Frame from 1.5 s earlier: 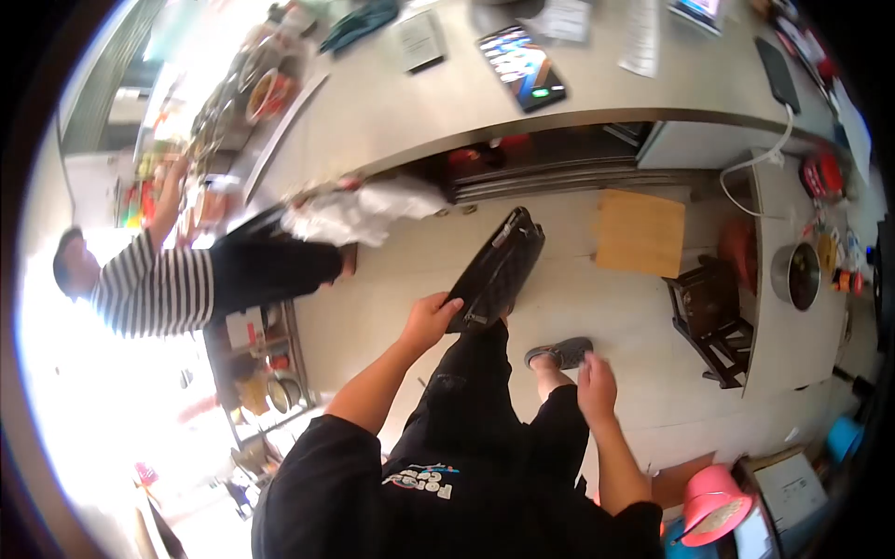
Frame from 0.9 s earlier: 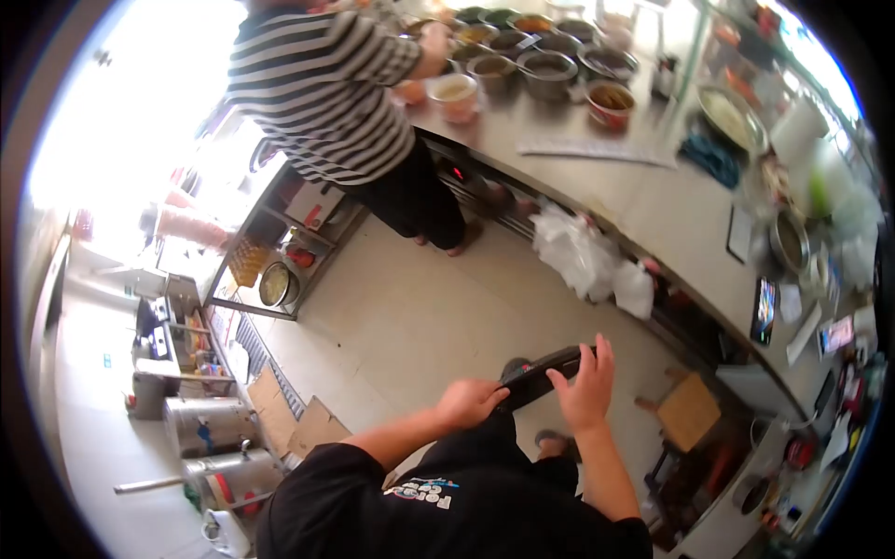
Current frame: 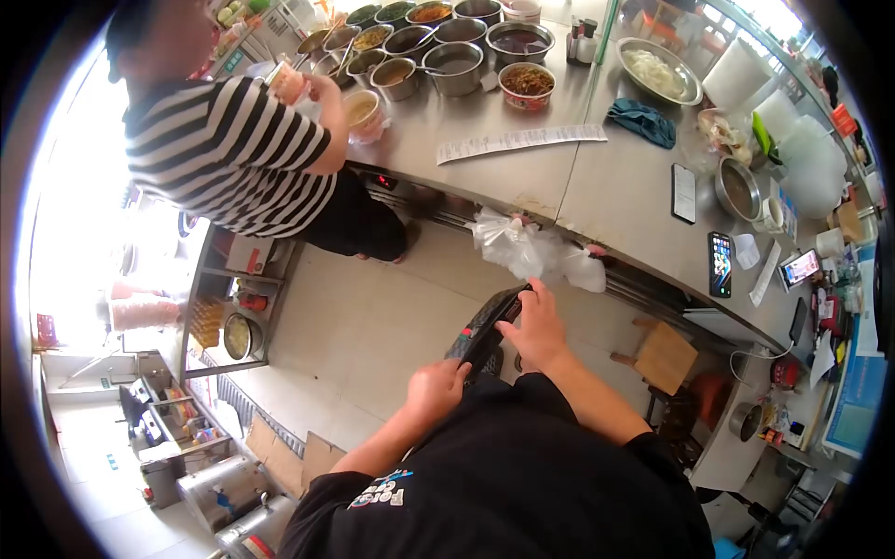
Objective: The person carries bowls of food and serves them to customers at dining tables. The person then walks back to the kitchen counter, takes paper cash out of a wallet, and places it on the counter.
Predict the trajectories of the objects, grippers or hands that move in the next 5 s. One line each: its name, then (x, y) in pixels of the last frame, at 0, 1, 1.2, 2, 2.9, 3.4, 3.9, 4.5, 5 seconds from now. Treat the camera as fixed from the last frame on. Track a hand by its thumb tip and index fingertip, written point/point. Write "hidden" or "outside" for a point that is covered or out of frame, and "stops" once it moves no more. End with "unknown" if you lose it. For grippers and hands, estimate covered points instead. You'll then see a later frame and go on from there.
black zippered clutch wallet: (488, 326) (577, 188) (571, 187) (571, 184) (575, 180) stops
left hand: (466, 366)/(458, 372) (551, 211)/(543, 222) (547, 209)/(538, 222) (550, 207)/(538, 209) (547, 200)/(539, 199) (551, 193)/(550, 201) (541, 166)/(534, 177) (546, 173)/(551, 166) (544, 179)/(547, 168)
right hand: (505, 323)/(524, 298) (594, 191)/(613, 170) (595, 185)/(608, 170) (609, 183)/(617, 189) (613, 183)/(616, 183) (542, 217)/(542, 212) (595, 208)/(595, 207) (592, 196)/(577, 189) (590, 192)/(572, 180)

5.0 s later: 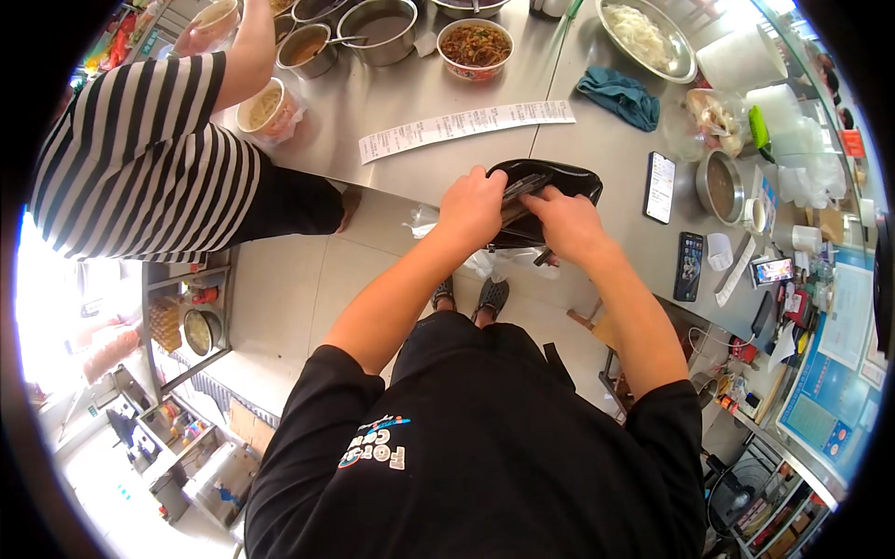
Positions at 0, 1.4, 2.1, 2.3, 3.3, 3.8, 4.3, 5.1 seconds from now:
black zippered clutch wallet: (537, 197) (538, 203) (539, 193) (535, 193) (527, 204) (519, 224) (563, 378) (599, 323)
stack of yellow-green banknotes: hidden (624, 192) (615, 209) stops
left hand: (492, 202)/(497, 187) (501, 213)/(502, 182) (505, 220)/(500, 179) (504, 219)/(499, 181) (461, 248)/(466, 207) (461, 256)/(462, 229) (512, 369)/(524, 352) (478, 382)/(473, 374)
right hand: (550, 219)/(528, 201) (651, 230)/(656, 212) (552, 229)/(543, 211) (531, 206)/(521, 196) (470, 249)/(472, 235) (549, 236)/(553, 234) (600, 400)/(607, 371) (606, 336)/(603, 342)

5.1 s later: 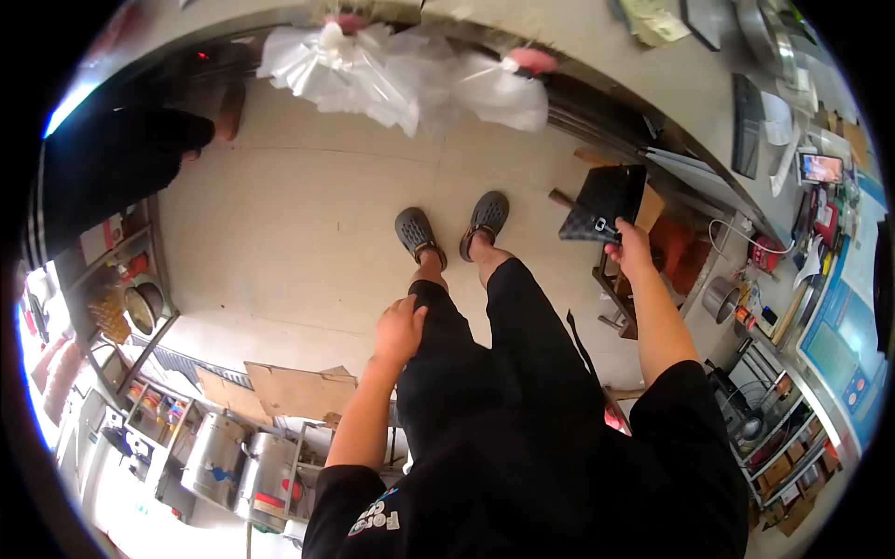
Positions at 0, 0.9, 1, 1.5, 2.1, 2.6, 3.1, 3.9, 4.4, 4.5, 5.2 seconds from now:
stack of yellow-green banknotes: (652, 18) (652, 18) (652, 18) (652, 18) (521, 83) (232, 56) hidden hidden hidden hidden hidden
left hand: (429, 308)/(420, 296) (407, 289)/(399, 283) (411, 291)/(403, 284) (413, 319)/(405, 312) (396, 320)/(387, 312) (347, 309)/(342, 301) (326, 307)/(321, 298) (369, 310)/(359, 296) (390, 342)/(384, 335) (382, 350)/(378, 344) (246, 347)/(255, 345)
right hand: (616, 222)/(612, 232) (673, 129)/(670, 129) (661, 137)/(659, 137) (699, 27)/(706, 18) (553, 64)/(558, 35) (242, 65)/(250, 58) (310, 11)/outside unknown

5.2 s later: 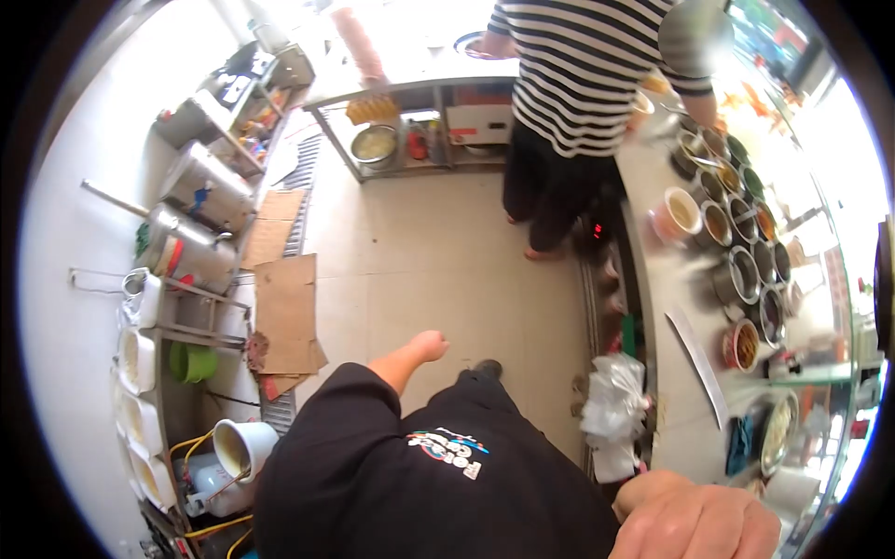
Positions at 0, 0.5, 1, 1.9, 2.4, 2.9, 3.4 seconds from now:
left hand: (447, 345)/(440, 347) (420, 351)/(416, 353) (441, 358)/(438, 358) (484, 343)/(478, 340) (498, 333)/(492, 331) (491, 378)/(482, 373) (451, 319)/(450, 314)

